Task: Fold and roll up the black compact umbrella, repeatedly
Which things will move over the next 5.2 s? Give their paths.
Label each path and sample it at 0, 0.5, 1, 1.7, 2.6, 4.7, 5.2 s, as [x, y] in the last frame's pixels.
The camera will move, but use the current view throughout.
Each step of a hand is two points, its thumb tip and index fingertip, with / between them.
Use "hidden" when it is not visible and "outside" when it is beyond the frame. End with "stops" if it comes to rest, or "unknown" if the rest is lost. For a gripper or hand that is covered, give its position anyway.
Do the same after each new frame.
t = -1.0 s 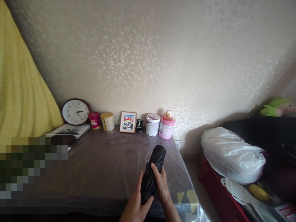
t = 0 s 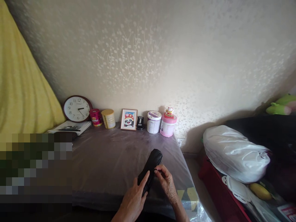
black compact umbrella: [149, 173] [149, 173] [149, 174] [147, 175] [148, 173] [153, 163] [154, 166]
left hand: [143, 190]/[148, 172] [143, 191]/[149, 175] [142, 192]/[145, 174] [137, 200]/[140, 177] [132, 204]/[138, 177] unknown
right hand: [156, 171]/[155, 171] [154, 171]/[153, 172] [148, 168]/[147, 167] [147, 170]/[143, 165] [160, 172]/[158, 173] [181, 178]/[176, 177] unknown

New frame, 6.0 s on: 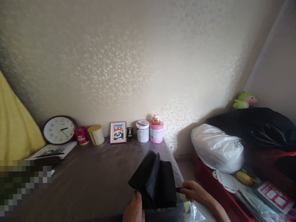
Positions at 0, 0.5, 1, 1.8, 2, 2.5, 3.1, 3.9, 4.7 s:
black compact umbrella: [153, 181] [157, 184] [158, 185] [154, 186] [155, 185] [156, 185] [160, 186] [157, 183] [155, 184]
left hand: [138, 210]/[140, 188] [143, 215]/[144, 189] [140, 218]/[147, 192] [147, 215]/[148, 195] [146, 212]/[153, 185] [145, 205]/[153, 187] [145, 216]/[151, 186] [149, 217]/[151, 186] [145, 218]/[149, 185]
right hand: [183, 191]/[184, 196] [165, 167]/[160, 164] [158, 162]/[155, 164] [149, 166]/[148, 167] [149, 166]/[148, 169] [151, 165]/[148, 165] [176, 164]/[176, 163] [156, 169]/[155, 167] [147, 171]/[147, 167]

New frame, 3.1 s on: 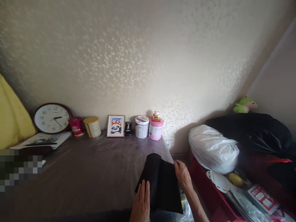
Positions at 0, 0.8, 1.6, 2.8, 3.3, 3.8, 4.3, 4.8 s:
black compact umbrella: [157, 183] [154, 181] [152, 181] [153, 183] [155, 182] [155, 181] [153, 180] [152, 180]
left hand: [140, 213]/[148, 183] [144, 213]/[147, 183] [140, 214]/[146, 182] [142, 209]/[146, 182] [143, 207]/[145, 181] stops
right hand: [174, 163]/[174, 161] [155, 167]/[154, 165] [145, 168]/[145, 164] [148, 158]/[144, 159] [174, 165]/[173, 164] [169, 167]/[169, 172] [155, 157]/[154, 158] [148, 159]/[148, 158]

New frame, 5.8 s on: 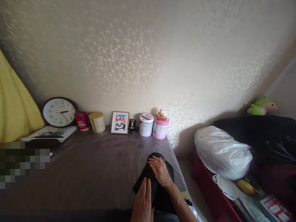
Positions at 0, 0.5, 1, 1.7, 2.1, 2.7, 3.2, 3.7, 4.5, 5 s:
left hand: [148, 208]/[149, 181] [145, 211]/[148, 180] [145, 210]/[147, 181] [144, 206]/[144, 178] [143, 208]/[144, 179] [145, 212]/[145, 180] [144, 211]/[145, 184] [145, 206]/[152, 184] [140, 206]/[147, 180] [142, 210]/[146, 178]
right hand: [152, 165]/[148, 164] [165, 155]/[162, 153] [163, 162]/[161, 157] [172, 164]/[171, 168] [174, 165]/[173, 171] [162, 153]/[160, 158] [152, 156]/[151, 158] [148, 164]/[145, 165] [154, 154]/[150, 152] [157, 160]/[154, 155]

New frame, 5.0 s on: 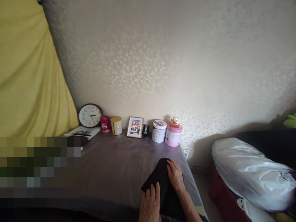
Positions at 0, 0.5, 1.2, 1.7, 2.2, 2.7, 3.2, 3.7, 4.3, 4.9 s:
black compact umbrella: [163, 187] [163, 186] [175, 191] [167, 188] [171, 193] [170, 191] [167, 189] [164, 189] [165, 191] [167, 192]
left hand: [153, 215]/[158, 184] [154, 217]/[156, 180] [150, 198]/[149, 194] [158, 209]/[155, 185] [156, 218]/[153, 186] [157, 221]/[153, 188] [156, 221]/[154, 189] [157, 220]/[163, 192] [151, 213]/[158, 191] outside/[158, 190]
right hand: [169, 167]/[166, 162] [177, 181]/[173, 178] unknown

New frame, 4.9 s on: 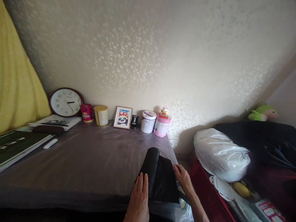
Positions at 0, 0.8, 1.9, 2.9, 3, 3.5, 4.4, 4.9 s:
black compact umbrella: [155, 176] [153, 176] [154, 176] [151, 176] [151, 177] [154, 176] [149, 174] [148, 175]
left hand: [140, 206]/[146, 176] [139, 207]/[145, 176] [142, 201]/[141, 176] [140, 203]/[141, 179] [140, 203]/[141, 179] [141, 200]/[141, 177] [142, 203]/[142, 179] [139, 201]/[139, 183]
right hand: [174, 165]/[172, 166] [150, 158]/[150, 155] [144, 163]/[142, 164] [147, 152]/[144, 157] [150, 148]/[146, 150] [171, 165]/[169, 167] [148, 158]/[149, 155] [144, 161]/[143, 164]

